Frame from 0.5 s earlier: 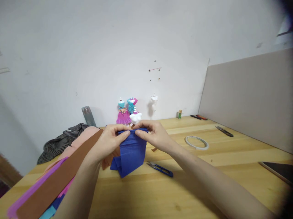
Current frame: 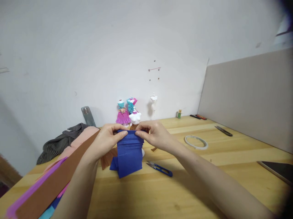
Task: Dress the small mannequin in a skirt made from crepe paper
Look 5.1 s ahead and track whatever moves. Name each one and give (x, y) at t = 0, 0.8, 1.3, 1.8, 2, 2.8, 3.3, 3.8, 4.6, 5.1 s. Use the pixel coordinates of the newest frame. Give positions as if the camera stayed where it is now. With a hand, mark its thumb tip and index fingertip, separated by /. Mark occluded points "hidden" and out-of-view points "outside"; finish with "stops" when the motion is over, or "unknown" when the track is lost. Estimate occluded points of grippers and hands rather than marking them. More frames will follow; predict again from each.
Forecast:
blue crepe paper strip: (130, 153) (130, 146) (129, 145) (130, 145) (129, 144) (129, 150) (129, 151) (128, 149) (126, 149) (124, 139)
left hand: (129, 132)/(131, 133) (124, 125)/(125, 122) (122, 125)/(122, 120) (124, 125)/(124, 123) (124, 125)/(123, 117) (129, 138)/(129, 118) (131, 129)/(134, 124) (127, 127)/(131, 130) (124, 122)/(124, 133) (123, 124)/(124, 130)
right hand: (137, 132)/(136, 137) (139, 125)/(138, 125) (140, 124)/(138, 122) (138, 124)/(138, 122) (138, 124)/(136, 117) (137, 128)/(139, 130) (137, 129)/(138, 130) (138, 127)/(138, 127) (133, 131)/(129, 133) (129, 127)/(131, 135)

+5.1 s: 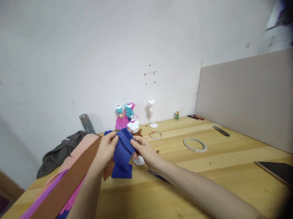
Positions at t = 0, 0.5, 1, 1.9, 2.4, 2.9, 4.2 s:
left hand: (121, 135)/(123, 140) (125, 137)/(124, 142) (128, 138)/(127, 140) (116, 136)/(113, 147) (127, 142)/(121, 154) (127, 139)/(128, 139) (120, 138)/(121, 144)
right hand: (128, 139)/(130, 146) (127, 140)/(128, 147) (127, 141)/(127, 147) (127, 140)/(129, 148) (127, 140)/(130, 147) (127, 141)/(128, 148) (129, 144)/(134, 152)

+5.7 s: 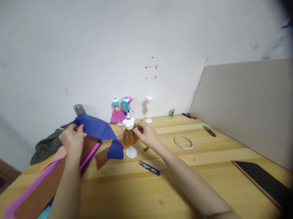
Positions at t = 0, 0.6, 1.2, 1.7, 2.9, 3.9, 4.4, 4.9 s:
blue crepe paper strip: (99, 130) (118, 147) (121, 147) (119, 151) (117, 153) (117, 154) stops
small white mannequin with brown skirt: (130, 133) (130, 132) (131, 132) (129, 134) (126, 139) (127, 141) stops
left hand: (84, 124)/(82, 130) (123, 131)/(119, 135) (126, 128)/(126, 134) (129, 130)/(126, 133) (127, 135)/(128, 131) (125, 134)/(125, 134) stops
right hand: (135, 130)/(134, 130) (134, 129)/(131, 127) (134, 130)/(131, 127) (134, 132)/(131, 129) (130, 134)/(129, 134) (134, 133)/(129, 134) stops

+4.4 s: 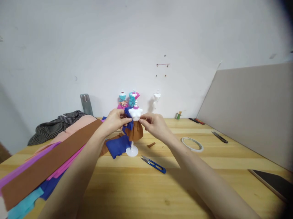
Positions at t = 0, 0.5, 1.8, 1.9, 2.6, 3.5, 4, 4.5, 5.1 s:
blue crepe paper strip: (122, 140) (122, 141) (120, 146) (119, 146) (123, 144) (124, 142) (103, 146) (80, 150) (123, 169)
small white mannequin with brown skirt: (135, 125) (135, 125) (136, 134) (136, 136) (134, 140) (141, 128) (151, 119) (148, 119) (142, 123)
left hand: (131, 120)/(130, 121) (132, 120)/(131, 121) (132, 129)/(132, 131) (131, 131)/(130, 133) (131, 135)/(126, 137) (137, 125)/(136, 127) unknown
right hand: (141, 120)/(137, 122) (140, 121)/(137, 122) (139, 130)/(141, 130) (139, 131)/(141, 132) (139, 135)/(141, 137) (140, 122)/(140, 118) (152, 109)/(151, 106) (150, 109)/(149, 106) (141, 114)/(143, 111)

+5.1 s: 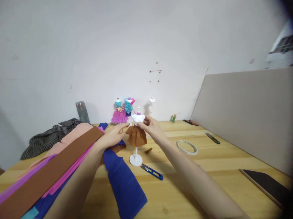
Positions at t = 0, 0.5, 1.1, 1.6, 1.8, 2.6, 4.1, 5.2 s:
small white mannequin with brown skirt: (137, 131) (136, 131) (138, 130) (136, 133) (136, 134) (141, 129) (148, 125) (135, 128)
small brown crepe paper piece: (129, 131) (129, 131) (129, 131) (129, 131) (129, 131) (129, 131) (130, 126) (125, 121)
left hand: (123, 133)/(130, 124) (140, 136)/(139, 128) (123, 124)/(123, 124) (93, 112)/(94, 113) (88, 114)/(91, 116) (90, 119)/(92, 124) (129, 123)/(129, 123) (128, 122)/(128, 118)
right hand: (137, 123)/(138, 120) (134, 125)/(136, 121) (137, 122)/(139, 120) (135, 127)/(135, 122) (135, 129)/(135, 125) (141, 124)/(142, 122) (147, 119)/(147, 118) (134, 125)/(132, 121)

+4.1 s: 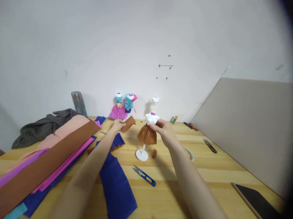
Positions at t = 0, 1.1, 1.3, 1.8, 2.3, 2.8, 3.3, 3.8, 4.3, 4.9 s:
small white mannequin with brown skirt: (149, 131) (134, 135) (134, 135) (135, 134) (135, 135) (135, 135) (135, 135) (135, 135) (135, 134) (142, 138)
small brown crepe paper piece: (128, 124) (123, 127) (126, 131) (126, 131) (127, 132) (126, 132) (128, 130) (129, 129) (130, 129) (148, 121)
left hand: (128, 121)/(127, 120) (126, 129)/(127, 121) (130, 131)/(130, 124) (130, 131)/(129, 129) (127, 134)/(128, 132) (127, 133)/(129, 130) (129, 133)/(129, 125) (130, 134)/(131, 122) (130, 133)/(127, 121) (111, 119)/(111, 116)
right hand: (149, 125)/(148, 123) (133, 132)/(131, 125) (134, 132)/(130, 127) (132, 133)/(130, 130) (130, 139)/(129, 130) (131, 138)/(129, 132) (131, 137)/(129, 132) (131, 137)/(130, 131) (131, 136)/(131, 128) (149, 127)/(140, 125)

